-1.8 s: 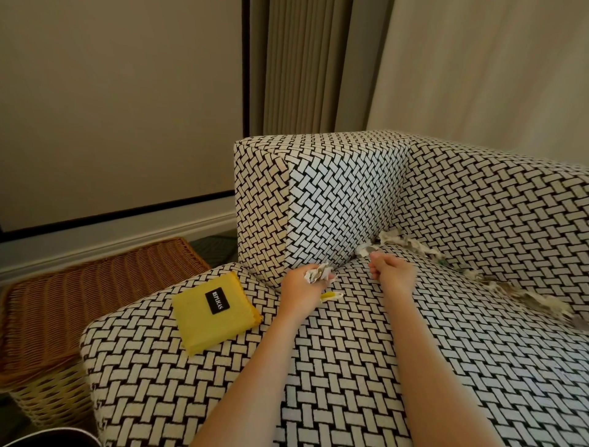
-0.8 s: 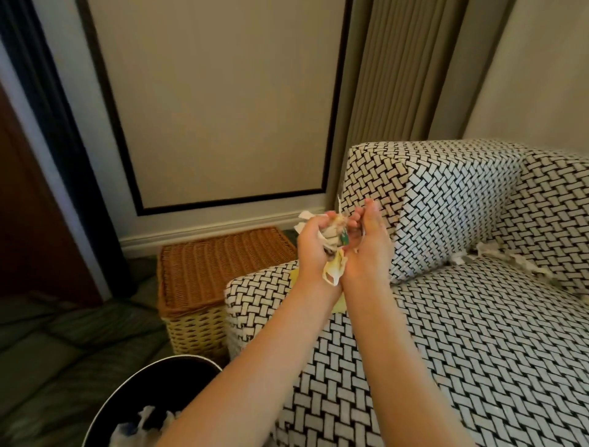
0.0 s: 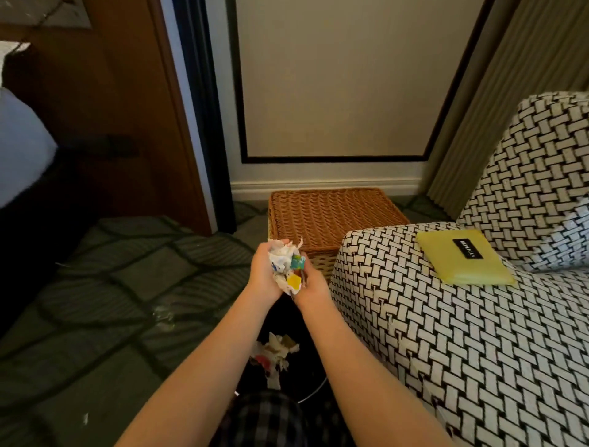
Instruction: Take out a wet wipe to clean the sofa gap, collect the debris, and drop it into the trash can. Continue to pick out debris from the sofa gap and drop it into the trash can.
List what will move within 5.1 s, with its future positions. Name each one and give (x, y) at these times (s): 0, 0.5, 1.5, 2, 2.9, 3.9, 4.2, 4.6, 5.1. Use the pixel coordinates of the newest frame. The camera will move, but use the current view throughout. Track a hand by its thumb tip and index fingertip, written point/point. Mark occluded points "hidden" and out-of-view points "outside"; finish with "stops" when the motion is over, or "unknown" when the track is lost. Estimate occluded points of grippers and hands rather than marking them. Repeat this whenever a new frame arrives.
crumpled paper and wrapper scraps: (287, 266) (268, 337) (310, 364) hidden hidden hidden hidden hidden hidden
left hand: (281, 244)/(292, 244) (271, 290)/(282, 301) (415, 169)/(437, 175) outside outside outside outside outside outside
right hand: (298, 255)/(287, 251) (305, 299)/(290, 299) (485, 192)/(446, 186) outside outside outside outside outside outside

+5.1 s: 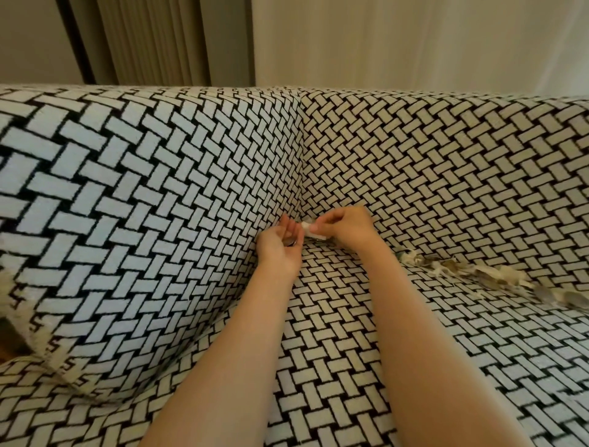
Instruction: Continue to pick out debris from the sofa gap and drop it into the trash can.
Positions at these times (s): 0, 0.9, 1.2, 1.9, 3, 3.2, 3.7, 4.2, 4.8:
handful of silver coins: (289, 241) (291, 240) (290, 240) (291, 241) (303, 243) stops
left hand: (288, 229)/(294, 214) (287, 230)/(297, 219) (289, 232)/(296, 219) (288, 234)/(297, 220) (303, 230)/(318, 221) (300, 229)/(318, 222) (300, 231)/(317, 224) (312, 231)/(326, 222) (310, 235)/(319, 223)
right hand: (307, 226)/(311, 226) (322, 209)/(315, 216) (313, 235)/(317, 242) (326, 233)/(327, 234) (356, 241)/(357, 243) (357, 237)/(357, 237) (349, 237)/(355, 242) (322, 227)/(331, 235) (322, 210)/(315, 218)

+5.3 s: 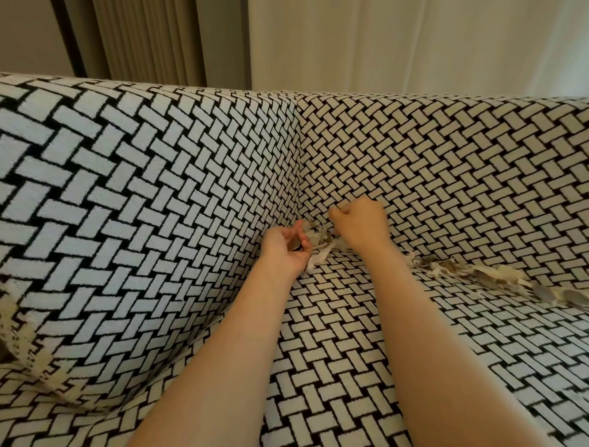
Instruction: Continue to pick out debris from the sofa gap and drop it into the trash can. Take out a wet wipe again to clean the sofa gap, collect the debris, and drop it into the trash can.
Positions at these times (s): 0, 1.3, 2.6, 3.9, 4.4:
handful of silver coins: (295, 244) (295, 244) (286, 242) (137, 427) outside
left hand: (299, 236)/(307, 221) (297, 236)/(305, 224) (290, 238)/(297, 224) outside/(47, 288) outside
right hand: (335, 208)/(341, 234) (317, 234)/(318, 234) (343, 213)/(343, 216) (123, 379)/(96, 376) (43, 418)/(15, 408)

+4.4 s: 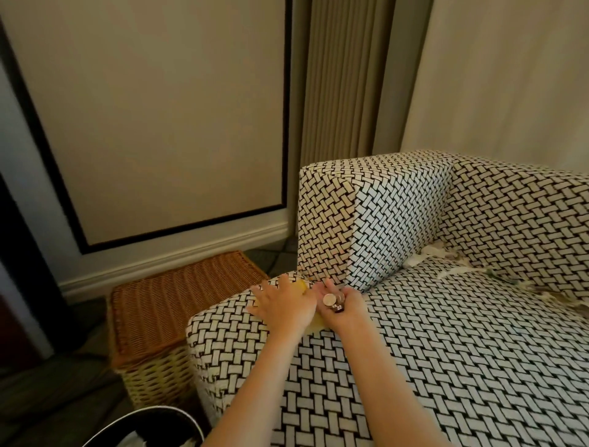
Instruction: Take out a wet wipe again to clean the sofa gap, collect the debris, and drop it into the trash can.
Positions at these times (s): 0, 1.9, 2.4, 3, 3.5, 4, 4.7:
yellow pouch with black label: (304, 304) (304, 212) (341, 220) (316, 297) (306, 283) (302, 315) (302, 315)
handful of silver coins: (332, 301) (324, 179) (347, 174) hidden hidden hidden hidden
left hand: (305, 286)/(283, 273) (307, 163)/(313, 144) (344, 150)/(347, 143) (320, 242)/(333, 222) (348, 277)/(354, 261) (436, 265)/(437, 249) (415, 283)/(413, 274)
right hand: (337, 289)/(320, 284) (331, 159)/(313, 180) (377, 151)/(351, 169) (342, 265)/(326, 268) (340, 278)/(329, 280) (431, 259)/(425, 255) (404, 256)/(429, 242)

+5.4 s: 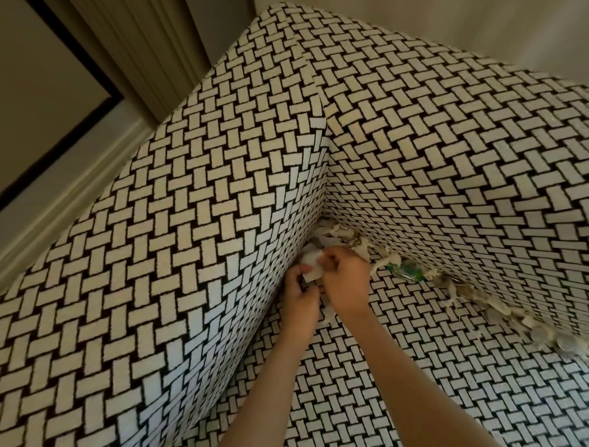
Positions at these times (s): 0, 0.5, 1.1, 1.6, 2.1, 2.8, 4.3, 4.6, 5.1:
bunch of white tissue scraps: (313, 265) (323, 281) (318, 292) (335, 270) (321, 261) (330, 266) (313, 284) stops
left hand: (314, 282)/(315, 266) (318, 254)/(325, 255) (319, 267)/(327, 265) (343, 272)/(346, 279) (321, 261)/(330, 275) (320, 260)/(331, 267) (315, 267)/(318, 272) (313, 266)/(322, 270) (314, 265)/(319, 267)
right hand: (326, 257)/(322, 254) (325, 275)/(325, 277) (359, 272)/(347, 250) (335, 258)/(332, 258) (334, 247)/(350, 229) (370, 254)/(368, 239) (322, 230)/(323, 218) (322, 228)/(317, 225) (333, 254)/(326, 241)

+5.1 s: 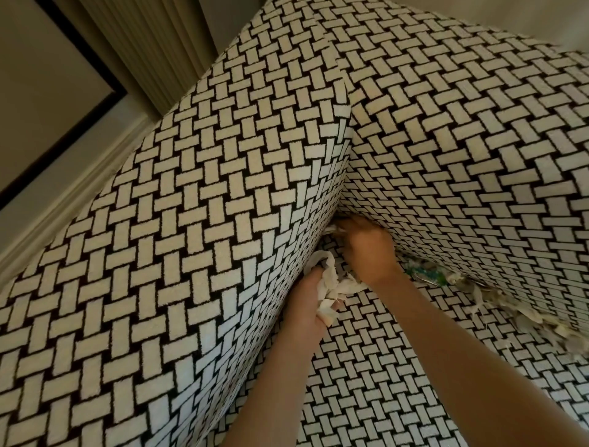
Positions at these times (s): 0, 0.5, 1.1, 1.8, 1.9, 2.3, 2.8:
bunch of white tissue scraps: (329, 288) (340, 289) (349, 293) (340, 306) (341, 302) (352, 313) (344, 384)
left hand: (328, 267)/(334, 269) (336, 264)/(344, 270) (378, 286)/(360, 277) (350, 288)/(334, 274) (352, 285)/(335, 270) (375, 293)/(362, 276) (370, 376)/(364, 351)
right hand: (347, 255)/(339, 241) (366, 253)/(361, 259) (363, 306)/(357, 288) (393, 306)/(382, 299) (391, 304)/(382, 296) (389, 312)/(381, 294) (355, 297)/(350, 295)

